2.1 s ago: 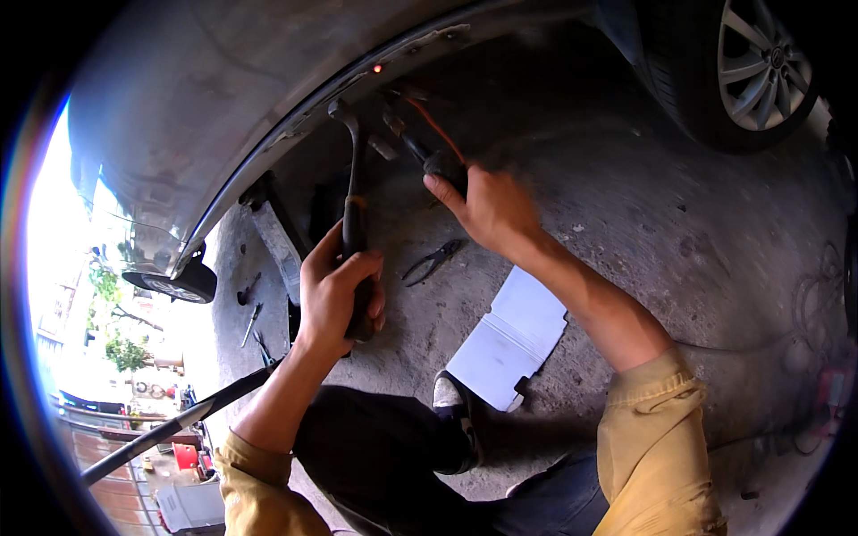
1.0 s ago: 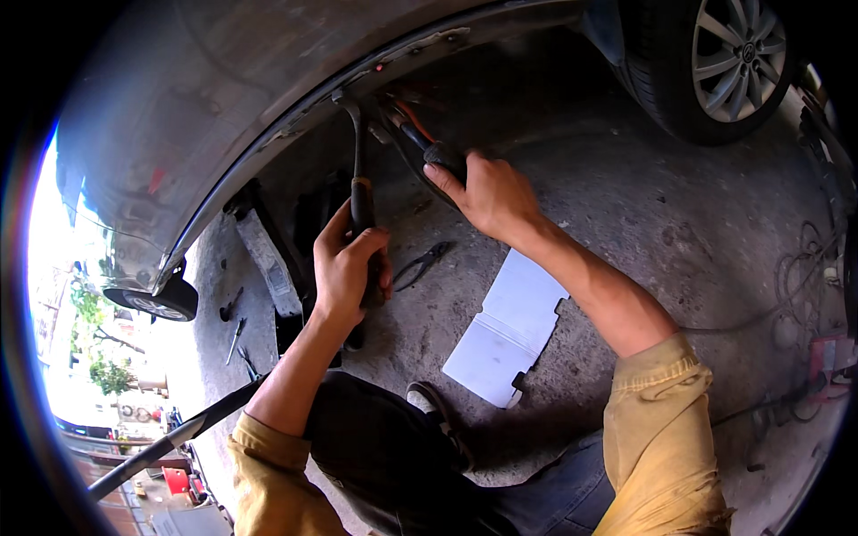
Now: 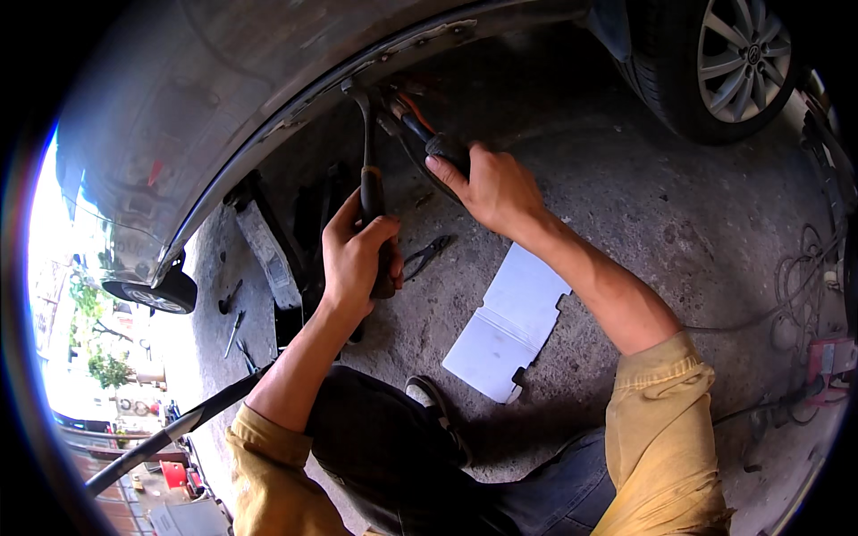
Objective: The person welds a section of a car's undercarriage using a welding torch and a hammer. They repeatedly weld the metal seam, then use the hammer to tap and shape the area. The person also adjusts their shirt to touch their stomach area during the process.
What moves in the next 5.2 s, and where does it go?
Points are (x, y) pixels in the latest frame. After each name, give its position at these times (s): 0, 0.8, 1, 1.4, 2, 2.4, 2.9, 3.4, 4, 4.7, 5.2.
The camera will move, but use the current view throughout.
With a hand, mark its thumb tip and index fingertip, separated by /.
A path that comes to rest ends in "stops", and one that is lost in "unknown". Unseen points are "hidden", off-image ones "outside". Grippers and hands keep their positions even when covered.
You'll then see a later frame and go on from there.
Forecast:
black welding torch with copper nozzle: (441, 147) (420, 127) (418, 126) (412, 125) (404, 129) (406, 129) (416, 128) (421, 134) (410, 128) (408, 129) (433, 124)
left hand: (395, 220)/(391, 201) (412, 210)/(404, 194) stops
right hand: (431, 162)/(474, 175) (408, 149)/(454, 160) (405, 148)/(455, 159) (399, 146)/(453, 158) (392, 151)/(450, 160) (391, 148)/(451, 156) (404, 150)/(462, 162) (413, 155)/(466, 164) (401, 148)/(454, 157) (396, 147)/(451, 157) (415, 143)/(469, 155)

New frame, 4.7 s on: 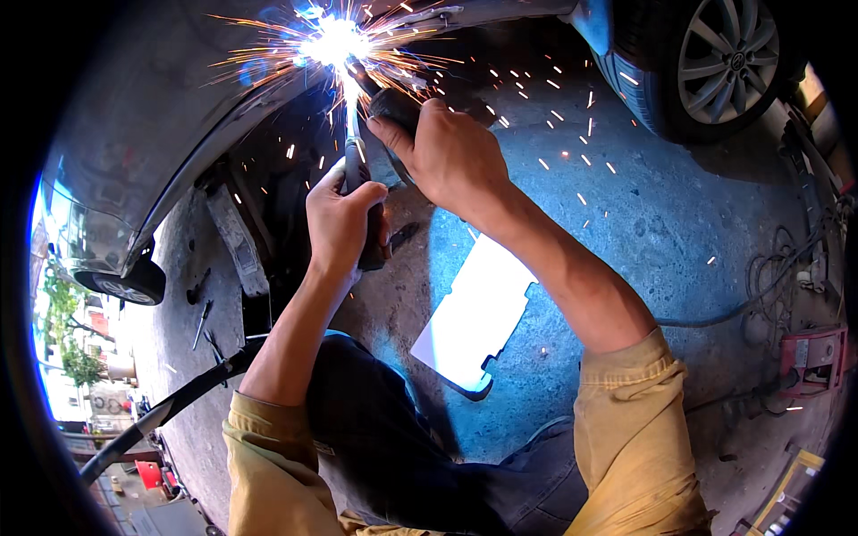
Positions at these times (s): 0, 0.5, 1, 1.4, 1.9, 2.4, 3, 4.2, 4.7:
hammer with black and yellow grip: (354, 146) (354, 145) (353, 141) (348, 145) (402, 137) (421, 299) (402, 361) stops
black welding torch with copper nozzle: (389, 106) (414, 102) (490, 140) (527, 174) (526, 232) stops
left hand: (384, 184)/(374, 183) (382, 188)/(374, 181) (381, 184)/(376, 173) (373, 186)/(369, 178) (414, 182)/(414, 176) (396, 325)/(403, 318) (484, 481)/(483, 449) outside unknown
right hand: (374, 126)/(428, 139) (394, 122)/(446, 138) (477, 155)/(517, 170) (521, 184)/(547, 186) (489, 280)/(501, 268) outside/(509, 522) outside/(550, 521) outside outside

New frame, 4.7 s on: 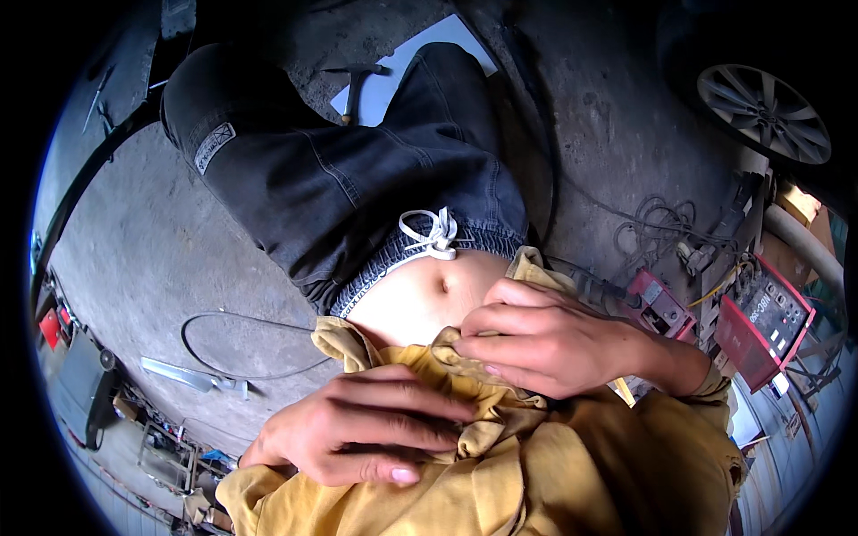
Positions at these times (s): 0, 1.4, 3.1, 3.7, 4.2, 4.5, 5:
left hand: (421, 470)/(444, 440) (466, 435)/(449, 409) (454, 415)/(434, 381) (446, 406)/(446, 330) (449, 416)/(434, 351) (393, 226)/(381, 229) (443, 304)/(451, 270)
right hand: (491, 369)/(468, 349) (540, 344)/(520, 319) (543, 343)/(522, 324) (547, 345)/(520, 328) (538, 349)/(516, 335) (511, 229)/(498, 223) (462, 126)/(458, 128)

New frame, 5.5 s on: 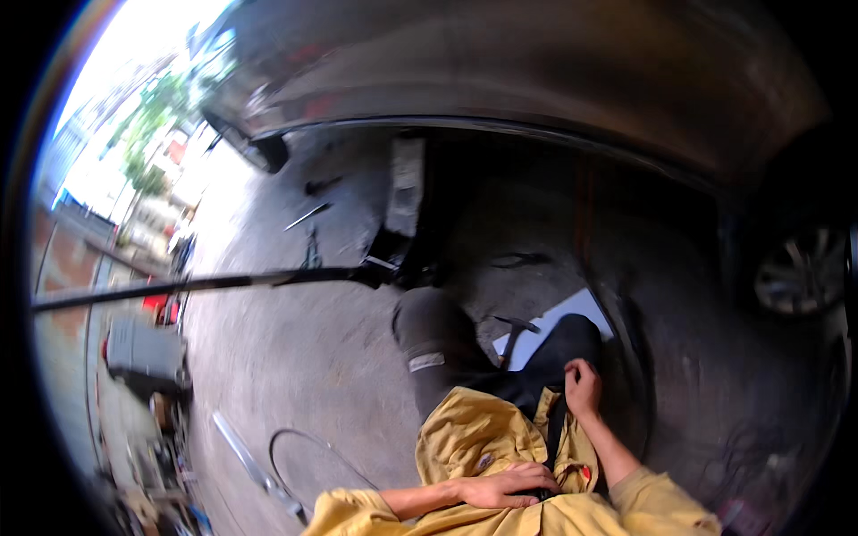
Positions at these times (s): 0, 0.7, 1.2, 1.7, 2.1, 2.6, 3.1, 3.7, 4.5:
hammer with black and yellow grip: (507, 356) (507, 356) (507, 356) (503, 362) (499, 364) (480, 328) (476, 316) (511, 221) (528, 215)
black welding torch with copper nozzle: (631, 322) (631, 322) (631, 322) (631, 322) (623, 308) (613, 302) (584, 255) (574, 237) (561, 216)
left hand: (537, 504)/(557, 491) (490, 303)/(494, 294) (553, 340)/(550, 334) (506, 381)/(482, 389) (501, 378)/(482, 377) (483, 338)/(477, 343) (478, 325)/(471, 330) (513, 223)/(515, 225) (546, 211)/(540, 217)
right hand: (574, 368)/(571, 369) (611, 400)/(608, 401) (519, 433)/(517, 435) (560, 379)/(561, 381) (616, 323)/(631, 310) (608, 319)/(628, 300) (577, 272)/(596, 254) (566, 248)/(583, 238) (554, 235)/(573, 223)

